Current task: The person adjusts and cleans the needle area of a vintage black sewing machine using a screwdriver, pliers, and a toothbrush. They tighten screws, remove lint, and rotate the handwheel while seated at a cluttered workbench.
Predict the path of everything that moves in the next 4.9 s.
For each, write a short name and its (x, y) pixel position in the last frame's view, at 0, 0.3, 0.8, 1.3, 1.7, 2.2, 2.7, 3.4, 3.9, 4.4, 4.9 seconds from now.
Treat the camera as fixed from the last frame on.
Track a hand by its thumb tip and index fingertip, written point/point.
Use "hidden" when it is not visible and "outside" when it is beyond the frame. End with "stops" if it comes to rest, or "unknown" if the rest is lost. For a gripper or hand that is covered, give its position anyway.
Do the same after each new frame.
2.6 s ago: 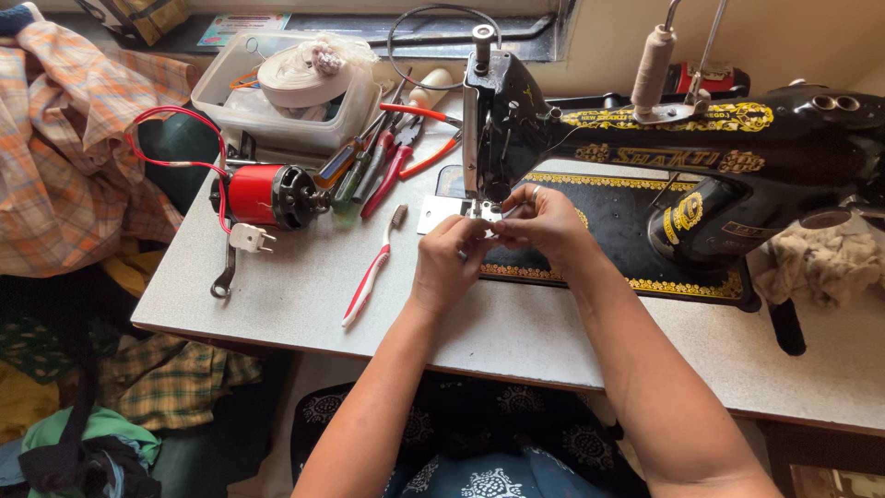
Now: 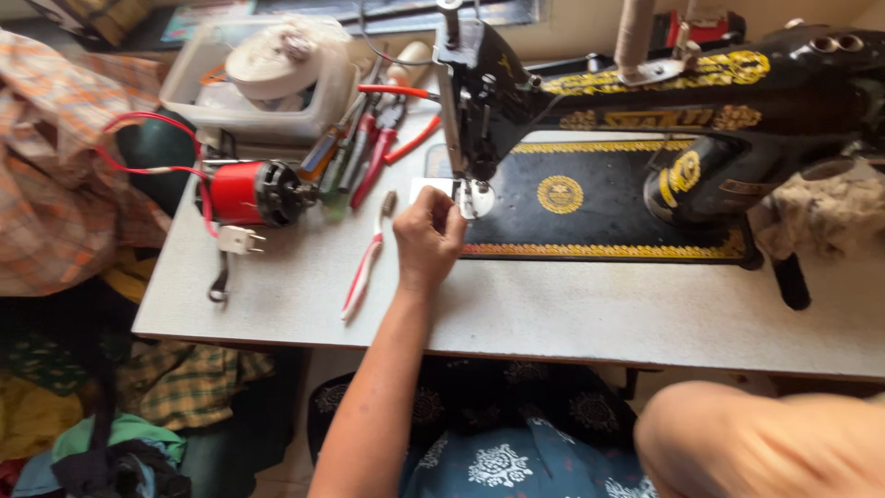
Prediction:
left hand: (455, 208)/(450, 214) (471, 217)/(465, 220) (481, 220)/(480, 218) (463, 215)/(479, 208) (435, 193)/(437, 183) (435, 196)/(438, 186) (436, 203)/(442, 192) stops
right hand: (664, 478)/(667, 476) (493, 240)/(481, 218) (492, 224)/(490, 215) (497, 211)/(495, 204) (497, 170)/(492, 165) (483, 182)/(480, 174) (488, 185)/(479, 179) (481, 180)/(479, 162) (478, 182)/(478, 167) stops

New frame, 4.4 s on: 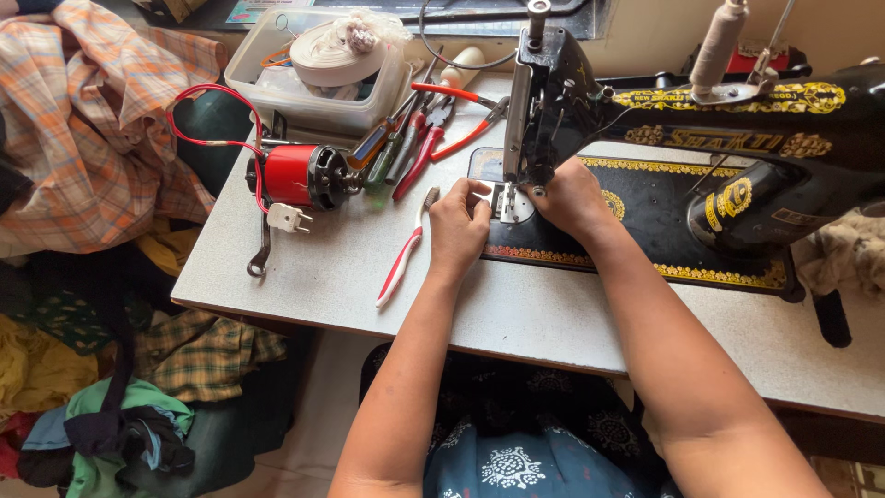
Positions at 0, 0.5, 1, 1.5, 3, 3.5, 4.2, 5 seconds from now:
red and white toothbrush: (407, 250) (407, 250) (407, 250) (421, 239) (460, 125) (441, 168) (416, 227) (416, 227)
yellow-handled screwdriver: (378, 136) (378, 136) (378, 136) (378, 136) (378, 136) (378, 136) (396, 151) (435, 183)
left hand: (480, 203)/(487, 194) (480, 204)/(488, 196) (479, 205)/(490, 197) (424, 250)/(408, 232) (466, 132)/(465, 129) (517, 136)/(507, 139) (364, 145)/(358, 143) (411, 128)/(380, 155)
right hand: (521, 185)/(525, 173) (522, 190)/(526, 172) (568, 182)/(554, 184) (577, 157)/(579, 162) (550, 173)/(540, 177) (554, 160)/(542, 172) (558, 147)/(563, 157) (544, 209)/(536, 207)

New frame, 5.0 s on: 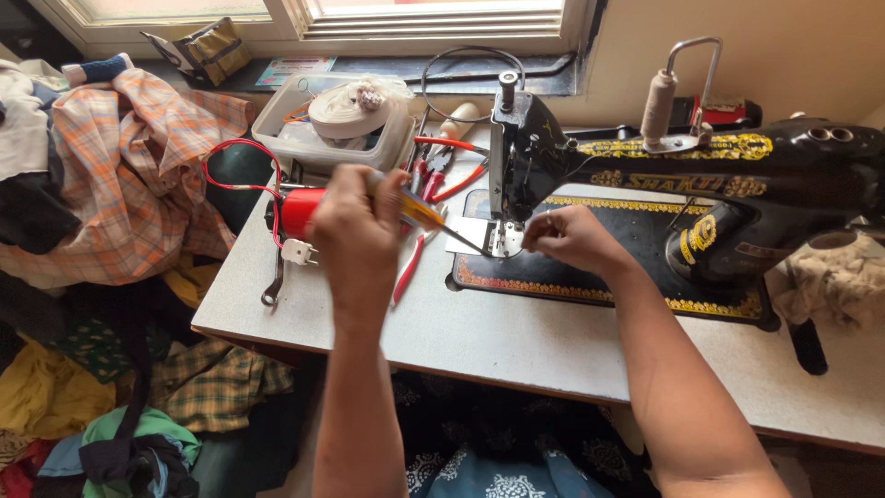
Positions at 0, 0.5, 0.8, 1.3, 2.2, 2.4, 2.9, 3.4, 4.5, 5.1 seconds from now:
yellow-handled screwdriver: (422, 213) (430, 229) (437, 230) (436, 233) (484, 212) (484, 210) (494, 211) (490, 196) (481, 204) (476, 207)
left hand: (399, 167)/(375, 190) (421, 197)/(393, 208) (429, 201)/(402, 208) (431, 203)/(401, 209) (490, 181)/(457, 181) (492, 176)/(460, 170) (503, 177)/(476, 158) (497, 189)/(492, 136) (482, 165)/(447, 166) (470, 185)/(451, 158)
right hand: (532, 240)/(525, 238) (513, 256)/(507, 250) (511, 254)/(507, 251) (514, 251)/(507, 244) (501, 244)/(498, 233) (500, 244)/(496, 232) (504, 245)/(499, 232) (503, 242)/(501, 228) (493, 244)/(498, 229) (491, 245)/(492, 238)

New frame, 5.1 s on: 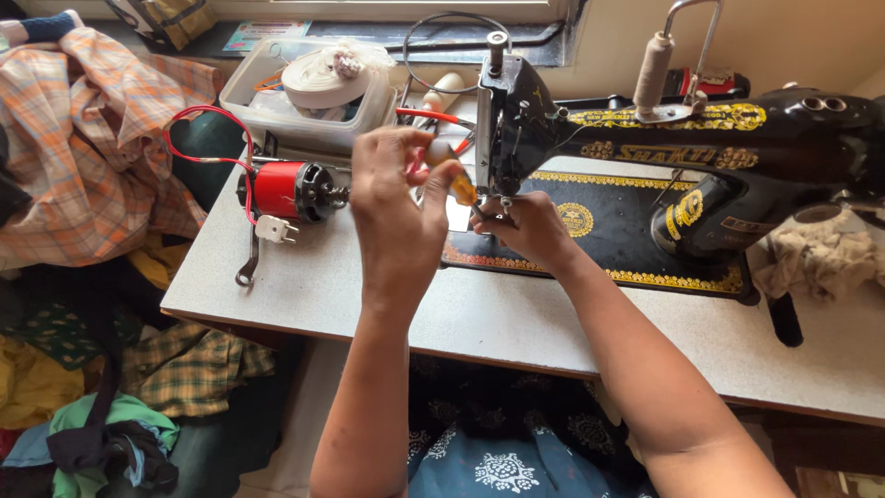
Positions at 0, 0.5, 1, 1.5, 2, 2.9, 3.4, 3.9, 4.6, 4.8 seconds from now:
yellow-handled screwdriver: (460, 185) (467, 170) (451, 188) (450, 183) (460, 181) (484, 164) (482, 161) (488, 150) (468, 186) (463, 195)
left hand: (453, 162)/(433, 132) (482, 170)/(465, 136) (451, 154)/(417, 146) (448, 152)/(421, 135) (462, 154)/(433, 132) (483, 153)/(475, 114) (509, 149)/(472, 149) (501, 156)/(488, 120) (491, 155)/(457, 134) (461, 139)/(421, 141)
right hand: (475, 226)/(476, 218) (482, 225)/(484, 213) (489, 220)/(482, 210) (493, 220)/(484, 211) (491, 222)/(485, 213) (490, 223)/(485, 215) (496, 223)/(497, 218) (493, 222)/(506, 223) (481, 223)/(481, 215) (477, 220)/(478, 211)

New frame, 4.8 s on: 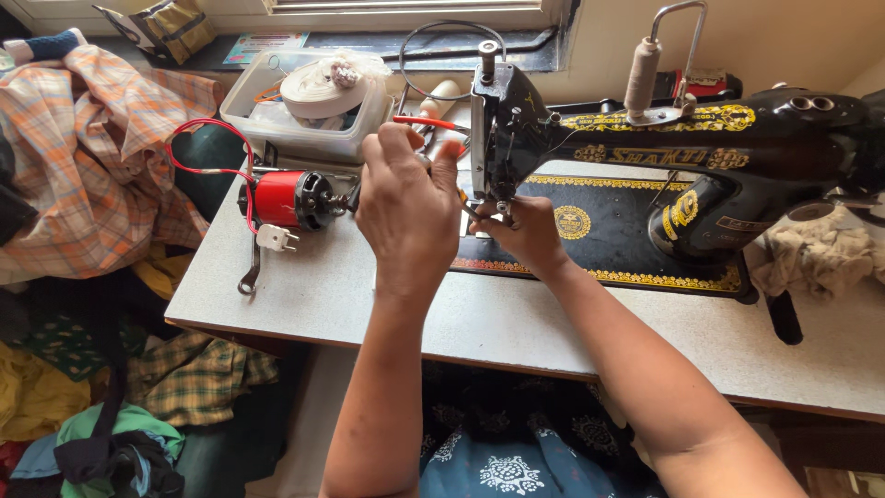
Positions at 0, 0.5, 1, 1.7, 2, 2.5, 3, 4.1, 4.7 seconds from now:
yellow-handled screwdriver: (460, 195) (452, 168) (460, 165) (491, 171) (493, 200) (498, 197) (478, 169) (471, 159) (471, 160)
left hand: (458, 141)/(419, 143) (485, 159)/(447, 138) (479, 160)/(467, 113) (510, 176)/(485, 147) (489, 196)/(515, 138) (498, 191)/(501, 161) (516, 176)/(476, 159) (522, 150)/(456, 144) (521, 148)/(457, 138)
right hand: (476, 221)/(476, 212) (480, 221)/(482, 210) (481, 226)/(482, 214) (493, 221)/(503, 216) (492, 228)/(489, 220) (488, 230)/(491, 219) (488, 225)/(497, 220) (486, 225)/(485, 221) (486, 225)/(485, 221)

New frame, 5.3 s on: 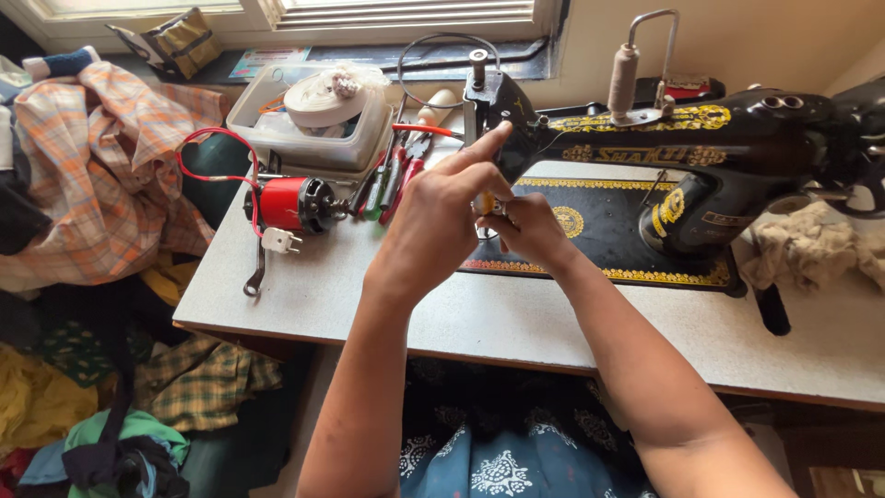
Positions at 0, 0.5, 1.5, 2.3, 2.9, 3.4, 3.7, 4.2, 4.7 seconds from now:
yellow-handled screwdriver: (484, 202) (474, 177) (469, 181) (477, 245) (411, 85) (465, 51) (457, 63) (452, 84) (453, 72)
left hand: (480, 192)/(503, 179) (497, 173)/(467, 156) (458, 166)/(474, 133) (496, 268)/(482, 213) (421, 85)/(428, 84) (474, 77)/(481, 59) (469, 89)/(471, 74) (459, 104)/(464, 93) (459, 57)/(473, 35)
right hand: (480, 219)/(484, 219) (486, 217)/(493, 219) (477, 217)/(479, 208) (533, 259)/(516, 252) (501, 188)/(496, 197) (503, 197)/(496, 202) (495, 194)/(489, 198) stops

